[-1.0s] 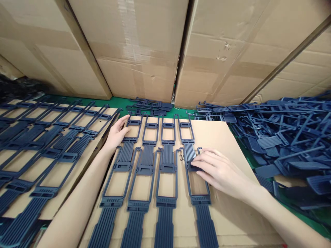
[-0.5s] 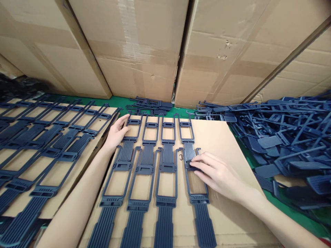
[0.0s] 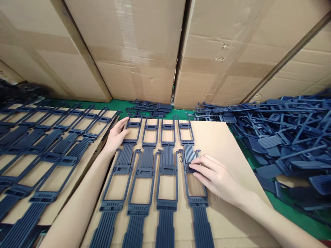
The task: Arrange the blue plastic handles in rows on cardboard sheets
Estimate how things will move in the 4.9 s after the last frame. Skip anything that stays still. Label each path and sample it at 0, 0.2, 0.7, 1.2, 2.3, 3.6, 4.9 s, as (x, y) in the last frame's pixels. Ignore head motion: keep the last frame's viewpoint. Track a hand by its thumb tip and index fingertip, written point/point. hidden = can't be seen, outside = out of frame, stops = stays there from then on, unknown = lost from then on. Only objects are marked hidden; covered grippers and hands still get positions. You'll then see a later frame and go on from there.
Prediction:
blue plastic handle: hidden hidden hidden hidden hidden (219, 114) (207, 148)
left hand: (131, 130)/(130, 118) (132, 130)/(130, 118) (131, 130)/(130, 117) (131, 130)/(130, 118) (131, 130)/(130, 118) (131, 130)/(130, 118) (126, 121)/(124, 113)
right hand: (197, 173)/(190, 169) (197, 173)/(190, 169) (194, 174)/(188, 165) (193, 173)/(186, 167) (191, 165)/(186, 150) (227, 110)/(222, 110) (224, 154)/(216, 157)

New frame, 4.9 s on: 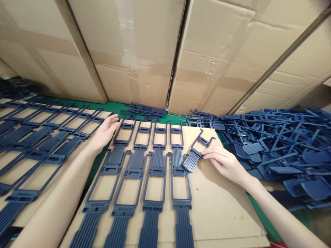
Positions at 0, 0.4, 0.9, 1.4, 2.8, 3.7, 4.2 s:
blue plastic handle: (197, 152) (201, 154) (204, 151) (198, 151) (192, 145) (196, 146) (196, 146)
blue plastic handle: hidden hidden hidden hidden hidden (220, 109) (209, 173)
left hand: (120, 123)/(119, 115) (171, 147)/(174, 130) (187, 154)/(183, 137) (187, 155)/(185, 137) (185, 154)/(187, 141) (184, 153)/(185, 141) (184, 153)/(184, 143)
right hand: (211, 158)/(204, 161) (206, 146)/(203, 142) (205, 139)/(199, 136) (198, 141)/(194, 143) (197, 139)/(192, 137) (219, 105)/(216, 104) (201, 165)/(196, 167)

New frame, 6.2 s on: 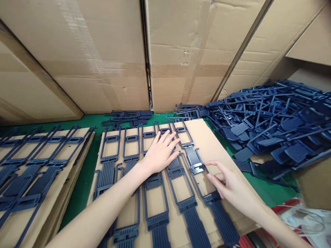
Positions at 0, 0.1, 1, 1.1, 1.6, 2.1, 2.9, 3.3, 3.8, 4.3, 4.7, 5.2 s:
blue plastic handle: (211, 196) (210, 196) (208, 198) (208, 198) (207, 198) stops
blue plastic handle: hidden hidden hidden hidden hidden hidden hidden hidden hidden (226, 128) (224, 127) (238, 120)
right hand: (209, 174)/(204, 168) (208, 174)/(203, 168) (210, 175)/(205, 177) (210, 176)/(206, 177) (209, 174)/(202, 174) (206, 177)/(199, 173) (206, 177)/(199, 174) (205, 177)/(198, 175) (205, 176)/(198, 170) (231, 137)/(231, 132) (229, 135)/(222, 128) (246, 120)/(252, 126)

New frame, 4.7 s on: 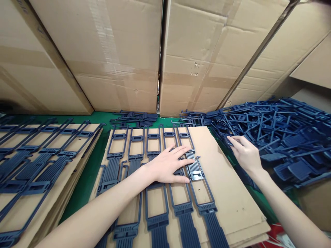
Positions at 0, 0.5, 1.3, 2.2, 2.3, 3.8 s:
blue plastic handle: (228, 136) (242, 131) hidden (282, 124) (288, 120) (216, 114)
right hand: (232, 144)/(226, 137) (250, 132)/(256, 137) unknown

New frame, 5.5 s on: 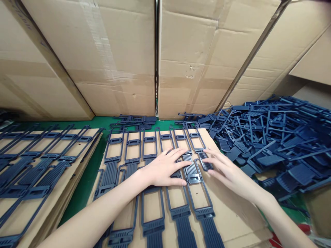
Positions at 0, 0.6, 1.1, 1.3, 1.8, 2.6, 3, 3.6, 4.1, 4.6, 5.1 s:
blue plastic handle: hidden hidden hidden hidden hidden (209, 126) (219, 110) (236, 191) (224, 202) stops

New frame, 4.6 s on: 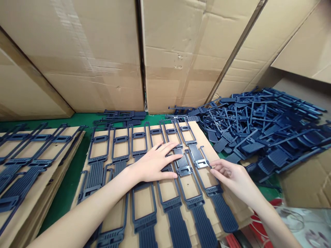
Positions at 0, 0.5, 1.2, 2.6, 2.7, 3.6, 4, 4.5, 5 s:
blue plastic handle: hidden hidden hidden hidden hidden hidden hidden (211, 131) (227, 130)
right hand: (211, 170)/(211, 169) (212, 167)/(208, 164) (212, 172)/(198, 170) (194, 168)/(188, 150) (193, 169)/(188, 151) (207, 131)/(206, 129) (210, 125)/(211, 123) (207, 133)/(208, 128) (229, 123)/(231, 120)

